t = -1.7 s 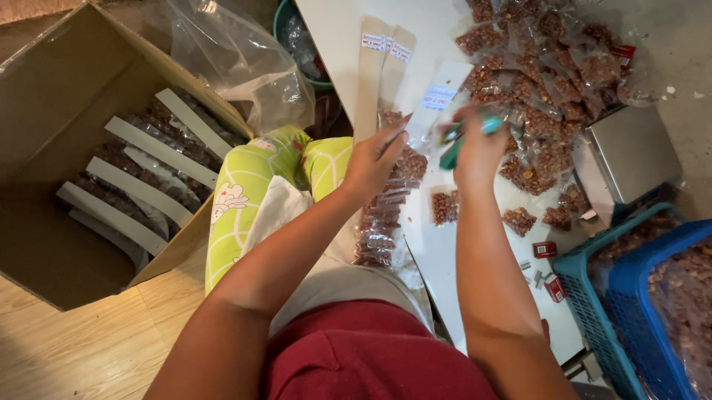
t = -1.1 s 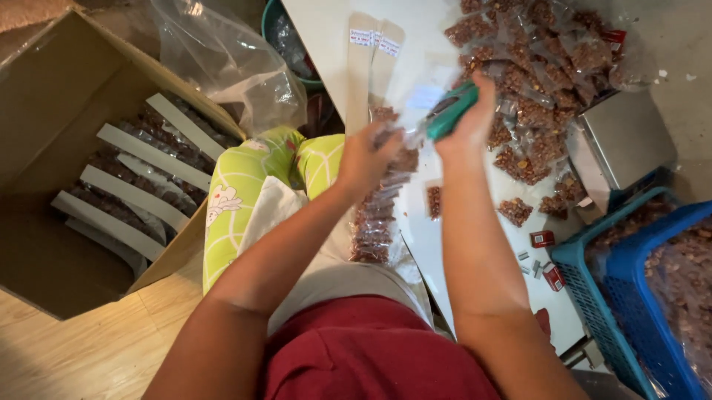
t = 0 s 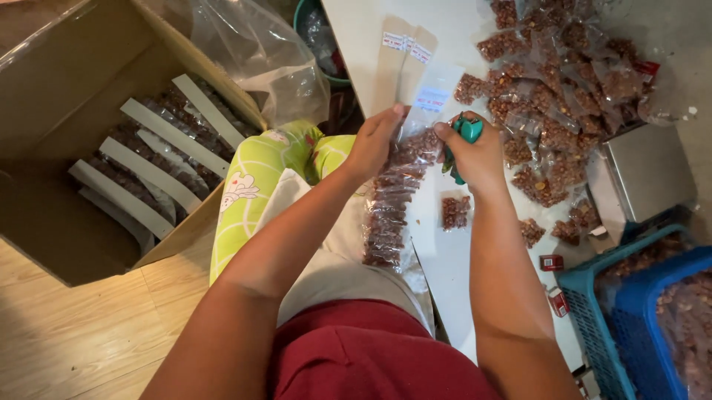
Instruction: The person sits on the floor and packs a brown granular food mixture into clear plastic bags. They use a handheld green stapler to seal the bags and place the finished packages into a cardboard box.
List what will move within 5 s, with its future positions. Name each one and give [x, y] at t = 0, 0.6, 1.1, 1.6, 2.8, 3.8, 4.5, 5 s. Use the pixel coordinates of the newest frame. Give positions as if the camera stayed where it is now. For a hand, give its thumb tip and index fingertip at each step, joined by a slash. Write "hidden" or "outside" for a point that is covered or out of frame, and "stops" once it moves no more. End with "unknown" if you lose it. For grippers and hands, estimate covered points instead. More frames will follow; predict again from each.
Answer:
green stapler: [463, 139] [461, 110] [495, 132] [543, 224] [430, 134] [435, 193] [469, 174] [492, 160]
labelled cardboard strip full of snack packets: [405, 167] [405, 169] [405, 176] [176, 65] hidden hidden hidden hidden
long labelled cardboard strip: [388, 67] [388, 67] [388, 67] [388, 67] [374, 90] [443, 78] [457, 79] [456, 78]
small brown snack packet: [406, 121] [406, 121] [406, 121] [406, 121] [411, 154] [385, 216] [418, 185] [421, 181]
left hand: [408, 105]/[422, 107] [415, 131]/[425, 100] [414, 152]/[411, 152] [155, 59]/[161, 51] [360, 148]/[344, 146] [385, 173]/[383, 168] [421, 161]/[424, 149] [420, 157]/[418, 145]
right hand: [444, 127]/[450, 134] [500, 56]/[476, 62] [556, 88]/[485, 61] [554, 208]/[565, 216] [413, 146]/[422, 137] [405, 203]/[409, 193] [436, 172]/[448, 167] [512, 126]/[492, 137]

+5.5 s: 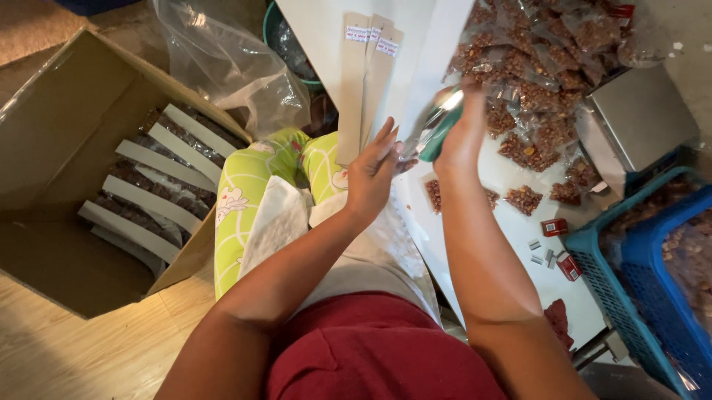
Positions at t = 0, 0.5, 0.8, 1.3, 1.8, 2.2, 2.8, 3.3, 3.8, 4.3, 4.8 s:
green stapler: [441, 126] [444, 149] [492, 178] [472, 169] [442, 180] [439, 145] [445, 124] [486, 175] [494, 197] [457, 188] [462, 187]
long labelled cardboard strip: [436, 56] [419, 79] [374, 84] [377, 76] [401, 64] [438, 56] [465, 56] [424, 96] [345, 91] [360, 92] [384, 78]
small brown snack packet: [404, 163] [395, 181] [364, 177] [369, 173] [374, 170] hidden hidden hidden hidden hidden hidden
small brown snack packet: [491, 198] [491, 198] [472, 196] [468, 198] [412, 190] [398, 171] [407, 166] [384, 198] [358, 192] [364, 203] [373, 182]
small brown snack packet: [433, 196] [433, 196] [433, 196] [433, 196] hidden hidden hidden hidden [460, 190] [444, 172] [413, 196]
left hand: [398, 147]/[400, 126] [389, 156]/[389, 145] [366, 149]/[368, 132] [356, 143]/[365, 134] [373, 148]/[375, 132] [389, 153]/[395, 137] [398, 149]/[406, 117] [382, 175]/[383, 166] [350, 168]/[338, 167] [359, 178]/[358, 167] [382, 160]/[380, 141]
right hand: [467, 77]/[444, 93] [453, 121]/[441, 129] [471, 186]/[480, 186] [455, 188]/[468, 177] [428, 196]/[422, 186] [401, 153]/[418, 134] [490, 76]/[463, 62] [485, 157]/[485, 157] [474, 196]/[489, 206] [443, 199]/[460, 177] [436, 195]/[434, 177]

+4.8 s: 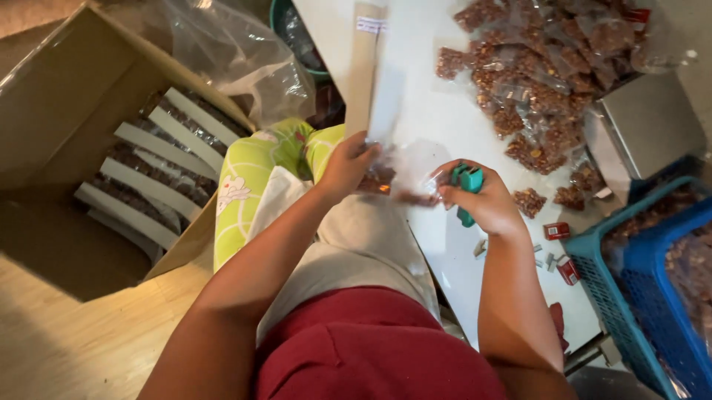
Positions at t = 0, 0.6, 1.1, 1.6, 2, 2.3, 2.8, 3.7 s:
green stapler: [466, 187] [462, 144] [446, 142] [536, 203] [437, 171] [449, 158] [438, 125] [495, 157]
long labelled cardboard strip: [392, 72] [443, 69] [499, 81] [386, 104] [430, 97] [441, 80] [487, 64] [389, 114]
small brown snack packet: [417, 193] [407, 171] [391, 180] [377, 187] hidden hidden hidden hidden
small brown snack packet: [528, 201] [528, 201] [528, 201] [511, 198] [402, 176] [403, 171] [412, 167] [389, 178]
left hand: [387, 156]/[385, 136] [399, 155]/[402, 136] [413, 172]/[426, 132] [380, 164]/[374, 156] [384, 143]/[394, 148] [400, 152]/[404, 138] [403, 150]/[412, 119] [383, 157]/[382, 158]
right hand: [440, 193]/[438, 175] [455, 122]/[448, 123] [491, 105]/[461, 117] [511, 196]/[525, 203] [401, 171]/[422, 168] [420, 157]/[431, 152] [487, 81]/[447, 98] [493, 164]/[491, 125]

